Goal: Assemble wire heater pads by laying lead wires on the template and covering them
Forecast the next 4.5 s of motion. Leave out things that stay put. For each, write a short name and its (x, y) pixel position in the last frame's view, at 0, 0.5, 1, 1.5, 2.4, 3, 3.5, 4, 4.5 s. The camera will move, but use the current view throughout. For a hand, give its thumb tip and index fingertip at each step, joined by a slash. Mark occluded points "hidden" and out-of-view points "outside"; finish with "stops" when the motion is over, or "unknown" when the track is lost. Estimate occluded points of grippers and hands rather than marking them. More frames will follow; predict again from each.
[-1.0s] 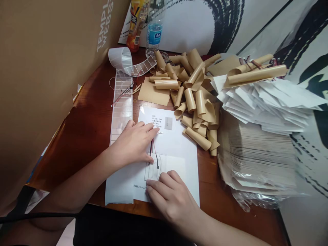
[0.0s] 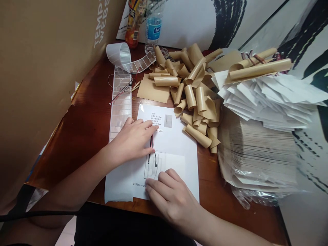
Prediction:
red and black lead wire with thin heating wire: (152, 143) (152, 149) (153, 150) (154, 152) (154, 151) (155, 153) (155, 154) (155, 154) (155, 151)
left hand: (154, 147)/(157, 130) (153, 161)/(157, 131) (150, 167)/(158, 132) (147, 164)/(157, 132) (149, 165)/(159, 137) (150, 167)/(160, 135) (150, 167)/(160, 135) (149, 167)/(161, 135) (152, 169)/(160, 132)
right hand: (153, 186)/(155, 199) (151, 184)/(152, 195) (153, 185)/(154, 196) (157, 187)/(156, 193) (163, 176)/(159, 184) (162, 173)/(158, 177) (160, 170)/(157, 176) (161, 171)/(156, 175) (165, 162)/(163, 165)

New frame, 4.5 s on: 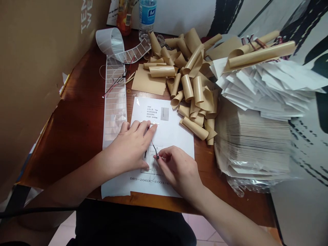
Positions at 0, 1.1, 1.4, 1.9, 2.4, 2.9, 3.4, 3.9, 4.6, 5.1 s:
left hand: (148, 164)/(155, 126) (151, 129)/(150, 127) (151, 131)/(150, 125) (151, 131)/(151, 126) (151, 131)/(150, 127) (153, 139)/(151, 125) (150, 154)/(152, 124) stops
right hand: (161, 156)/(159, 159) (153, 158)/(152, 164) (153, 159)/(152, 164) (152, 160)/(153, 166) (153, 159)/(153, 165) (158, 158)/(154, 156) (158, 149)/(155, 149) (157, 150)/(154, 152) (155, 151)/(151, 153) (153, 150)/(150, 154)

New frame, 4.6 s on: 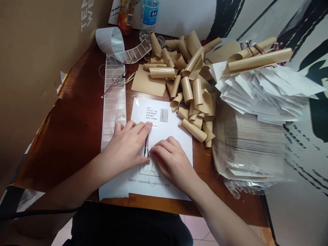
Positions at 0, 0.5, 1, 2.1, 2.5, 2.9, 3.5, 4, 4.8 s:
left hand: (149, 155)/(152, 126) (148, 154)/(151, 125) (149, 156)/(151, 126) (147, 154)/(151, 125) (148, 152)/(151, 125) (149, 148)/(152, 125) stops

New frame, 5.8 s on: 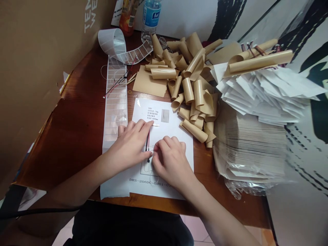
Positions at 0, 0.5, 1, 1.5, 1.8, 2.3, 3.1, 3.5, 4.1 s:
right hand: (157, 152)/(156, 154) (164, 149)/(161, 152) (155, 177)/(163, 188) (158, 183)/(154, 179) (164, 165)/(157, 163) (161, 165)/(156, 163) (156, 189)/(161, 197) (152, 192)/(154, 199) (172, 169)/(152, 163)

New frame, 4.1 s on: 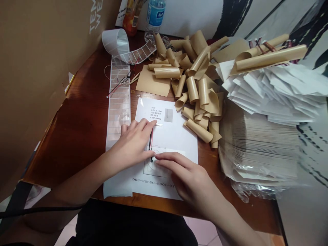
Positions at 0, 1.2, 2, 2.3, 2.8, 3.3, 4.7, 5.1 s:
right hand: (176, 169)/(156, 163) (167, 160)/(164, 164) (167, 161)/(166, 167) (168, 156)/(166, 159) (169, 157)/(160, 157) (169, 156)/(160, 157) (173, 161)/(169, 163) (165, 175)/(160, 168)

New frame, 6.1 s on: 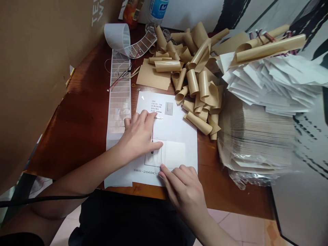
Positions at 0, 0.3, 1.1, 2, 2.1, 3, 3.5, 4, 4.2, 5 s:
red and black lead wire with thin heating wire: (152, 138) (152, 139) (151, 137) (151, 136) (151, 136) (151, 143) (151, 145) (151, 148) stops
left hand: (159, 141)/(157, 116) (159, 141)/(156, 116) (155, 136)/(158, 116) (154, 143)/(155, 128) (154, 146)/(156, 128) (149, 153)/(163, 129) (151, 155)/(166, 135) stops
right hand: (163, 172)/(160, 166) (161, 171)/(157, 166) (160, 175)/(153, 169) (152, 173)/(149, 171) (152, 173)/(149, 171) (154, 173)/(150, 172) (161, 161)/(158, 163) (158, 157)/(155, 159) (157, 156)/(154, 159) (158, 152)/(159, 157)

